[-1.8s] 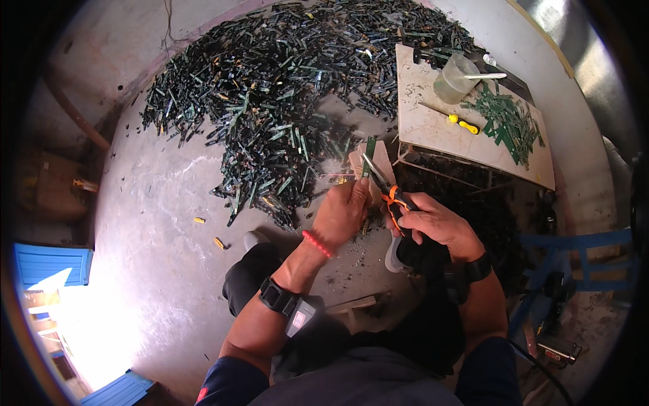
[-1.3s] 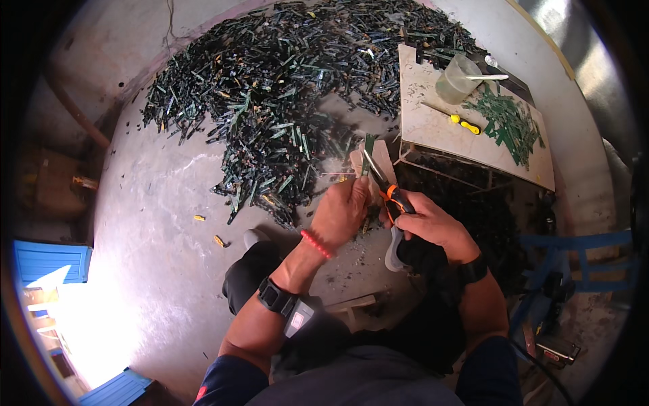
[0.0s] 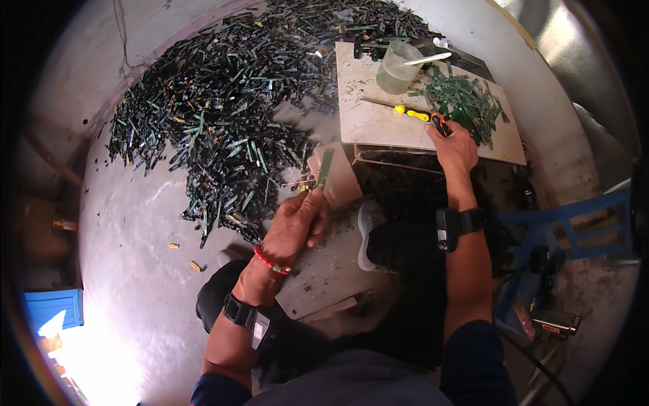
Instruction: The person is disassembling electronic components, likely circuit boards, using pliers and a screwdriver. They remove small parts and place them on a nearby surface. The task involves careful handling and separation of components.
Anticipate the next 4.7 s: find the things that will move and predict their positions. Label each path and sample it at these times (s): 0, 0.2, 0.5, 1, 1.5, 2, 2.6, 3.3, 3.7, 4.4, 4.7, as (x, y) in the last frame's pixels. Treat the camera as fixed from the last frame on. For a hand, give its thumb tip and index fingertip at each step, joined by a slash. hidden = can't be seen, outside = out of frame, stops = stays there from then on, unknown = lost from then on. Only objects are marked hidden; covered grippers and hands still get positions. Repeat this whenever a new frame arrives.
green circuit board strip: (324, 170) (323, 168) (324, 175) (329, 174) (331, 174) (338, 174) (342, 153) (346, 142) (344, 139) (343, 142) (348, 139)
pale green toothbrush: (426, 60) (426, 60) (426, 60) (441, 75) (431, 65) (435, 72) (414, 77) (382, 133) (378, 144) (383, 138) (396, 126)
left hand: (318, 189)/(324, 216) (317, 191)/(322, 219) (318, 196)/(321, 224) (324, 195)/(324, 225) (326, 195)/(326, 227) (333, 194)/(332, 224) (338, 171)/(339, 204) (338, 155)/(342, 180) (335, 151)/(341, 176) (329, 152)/(335, 167) (331, 151)/(336, 166)
right hand: (430, 128)/(446, 129) (434, 120)/(451, 121) (455, 73)/(464, 76) (472, 80)/(468, 85) (446, 89)/(447, 88) (440, 101)/(441, 98) (435, 106)/(435, 101) (412, 149)/(408, 155) (408, 154)/(408, 157) (409, 155)/(407, 157) (417, 146)/(415, 149)

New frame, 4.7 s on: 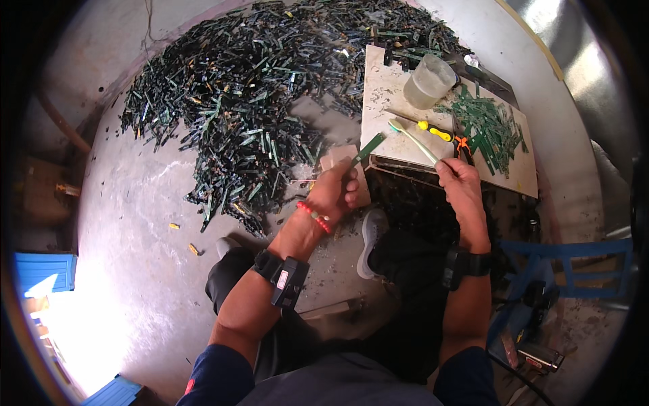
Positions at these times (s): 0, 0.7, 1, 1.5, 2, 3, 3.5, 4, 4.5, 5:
green circuit board strip: (367, 149) (366, 146) (361, 150) (364, 173) (373, 154) (355, 149) (362, 146) (363, 147) (365, 158) (368, 159)
pale green toothbrush: (417, 143) (389, 164) (397, 153) (353, 143) (356, 121) (401, 127) (411, 145) (402, 144) (402, 152) (414, 153)
left hand: (348, 158)/(350, 174) (350, 159)/(351, 177) (348, 160)/(350, 178) (355, 172)/(353, 194) (341, 156)/(346, 187) (352, 160)/(354, 192) (358, 163)/(359, 190) (357, 161)/(361, 188) (349, 160)/(357, 185) (351, 162)/(354, 181)
right hand: (435, 167)/(433, 169) (426, 172)/(426, 174) (427, 170)/(427, 172) (378, 172)/(374, 156) (367, 161)/(370, 170) (428, 151)/(415, 163) (430, 167)/(425, 172) (427, 168)/(421, 175) (426, 172)/(421, 181) (436, 171)/(431, 179)

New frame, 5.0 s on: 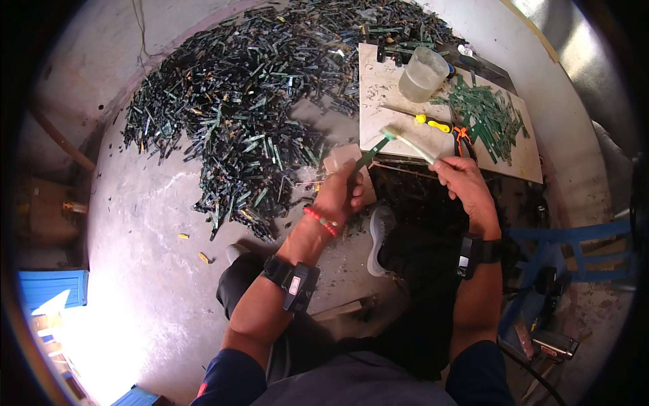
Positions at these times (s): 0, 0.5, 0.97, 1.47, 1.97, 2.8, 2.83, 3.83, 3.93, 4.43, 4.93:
green circuit board strip: (368, 156) (371, 146) (371, 147) (365, 149) (381, 165) hidden hidden hidden hidden hidden hidden
pale green toothbrush: (414, 147) (403, 160) (416, 140) (406, 147) (381, 119) (544, 94) (542, 92) (450, 71) (455, 74) (445, 72) (445, 72)
left hand: (352, 161)/(356, 179) (358, 162)/(359, 176) (357, 162)/(357, 176) (355, 164)/(355, 178) (373, 172)/(371, 188) (343, 189)/(340, 209) (342, 189)/(339, 208) (312, 264)/(299, 268) (318, 273)/(306, 275) (339, 272)/(329, 272) (332, 278)/(330, 277)
right hand: (437, 163)/(433, 172) (434, 172)/(429, 182) (435, 157)/(433, 165) (432, 163)/(432, 169) (391, 151)/(393, 166) (531, 104)/(526, 110) (529, 103)/(524, 110) (475, 70)/(474, 75) (479, 65)/(478, 70) (321, 187)/(323, 184) (295, 259)/(285, 247)

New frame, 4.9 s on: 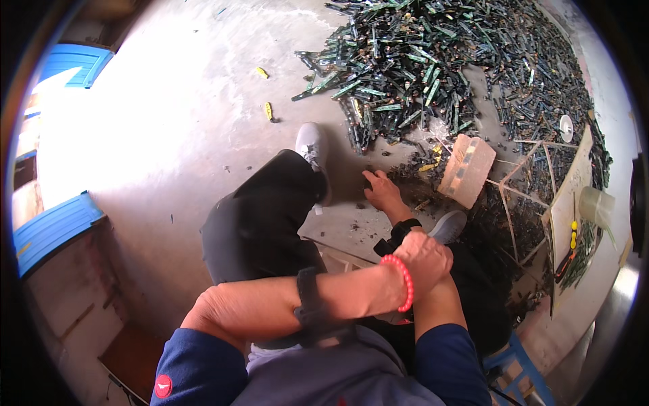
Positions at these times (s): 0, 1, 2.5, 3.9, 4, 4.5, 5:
black circuit board strip: hidden (356, 149) (499, 201) (494, 233) (492, 233) (483, 226) (489, 212)
left hand: (433, 267)/(428, 262) (424, 304)/(421, 295) (446, 254)/(434, 247) (520, 202)/(505, 229) (516, 198)/(503, 227) (496, 176)/(496, 226) (490, 187)/(483, 224)
right hand: (366, 190)/(365, 171) (351, 168)/(355, 160) (499, 237)/(499, 226) (475, 253)/(481, 248) (474, 256)/(478, 250) (472, 261)/(468, 249) (465, 253)/(460, 247)

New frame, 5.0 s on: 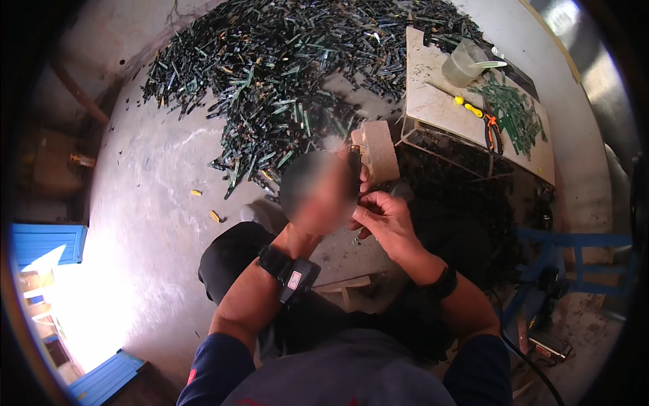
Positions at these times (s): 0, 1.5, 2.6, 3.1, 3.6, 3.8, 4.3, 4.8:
orange and black needle-nose pliers: (490, 121) (530, 137) (383, 193) (384, 191) (380, 189) (381, 190) (379, 191) (372, 194)
black circuit board strip: (354, 167) (368, 168) (355, 166) (356, 166) (355, 166) (355, 166) (355, 167) (354, 172)
left hand: (344, 152)/(362, 178) (356, 146)/(371, 181) (343, 143)/(360, 176) (342, 144)/(363, 177) (341, 141)/(364, 176) (342, 141)/(364, 174) (339, 142)/(369, 176) (340, 149)/(372, 161)
right hand: (356, 208)/(356, 208) (531, 148)/(514, 137) (395, 224)/(376, 214) (400, 218)/(374, 214) (396, 217)/(368, 210) (396, 217)/(368, 210) (394, 200)/(368, 212) (387, 205)/(361, 214)

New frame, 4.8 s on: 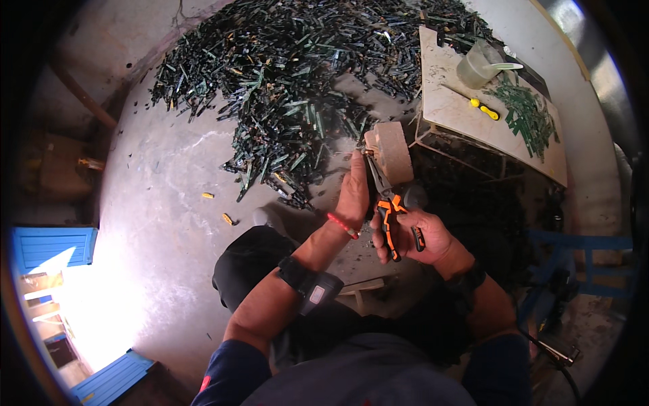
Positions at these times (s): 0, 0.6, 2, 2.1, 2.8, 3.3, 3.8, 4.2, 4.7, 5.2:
orange and black needle-nose pliers: (389, 201) (392, 200) (412, 184) (412, 181) (412, 178) (412, 184) (409, 189) (401, 206) stops
left hand: (356, 153)/(388, 166) (356, 151)/(389, 181) (361, 153)/(373, 188) (361, 153)/(373, 188) (359, 152)/(375, 190) (365, 156)/(377, 192) (364, 154)/(376, 190) (363, 154)/(375, 190) (360, 151)/(376, 194) (361, 153)/(378, 195)
right hand: (404, 212)/(377, 221) (398, 211)/(384, 218) (419, 201)/(419, 174) (420, 199)/(422, 167) (422, 197)/(424, 163) (420, 200)/(418, 181) (416, 205)/(411, 193) (407, 223)/(397, 223) (403, 216)/(388, 225) (401, 211)/(387, 225)

